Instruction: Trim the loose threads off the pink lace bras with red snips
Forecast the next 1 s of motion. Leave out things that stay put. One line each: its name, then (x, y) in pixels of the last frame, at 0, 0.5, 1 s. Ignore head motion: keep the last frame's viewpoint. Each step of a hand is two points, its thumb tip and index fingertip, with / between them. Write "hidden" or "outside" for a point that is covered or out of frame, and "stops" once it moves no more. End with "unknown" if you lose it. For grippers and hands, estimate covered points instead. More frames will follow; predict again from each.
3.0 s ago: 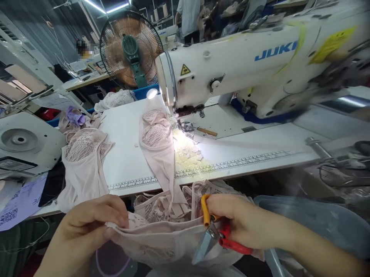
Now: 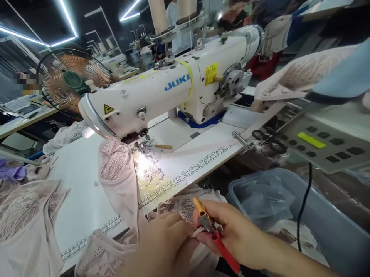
red and orange handled snips: (213, 230) (208, 213) (204, 218)
pink lace bra: (116, 260) (128, 242) (180, 240)
left hand: (196, 237)/(200, 241) (186, 222)/(190, 229) (175, 213)/(173, 225)
right hand: (203, 236)/(203, 234) (199, 228)/(200, 211) (201, 238)/(208, 221)

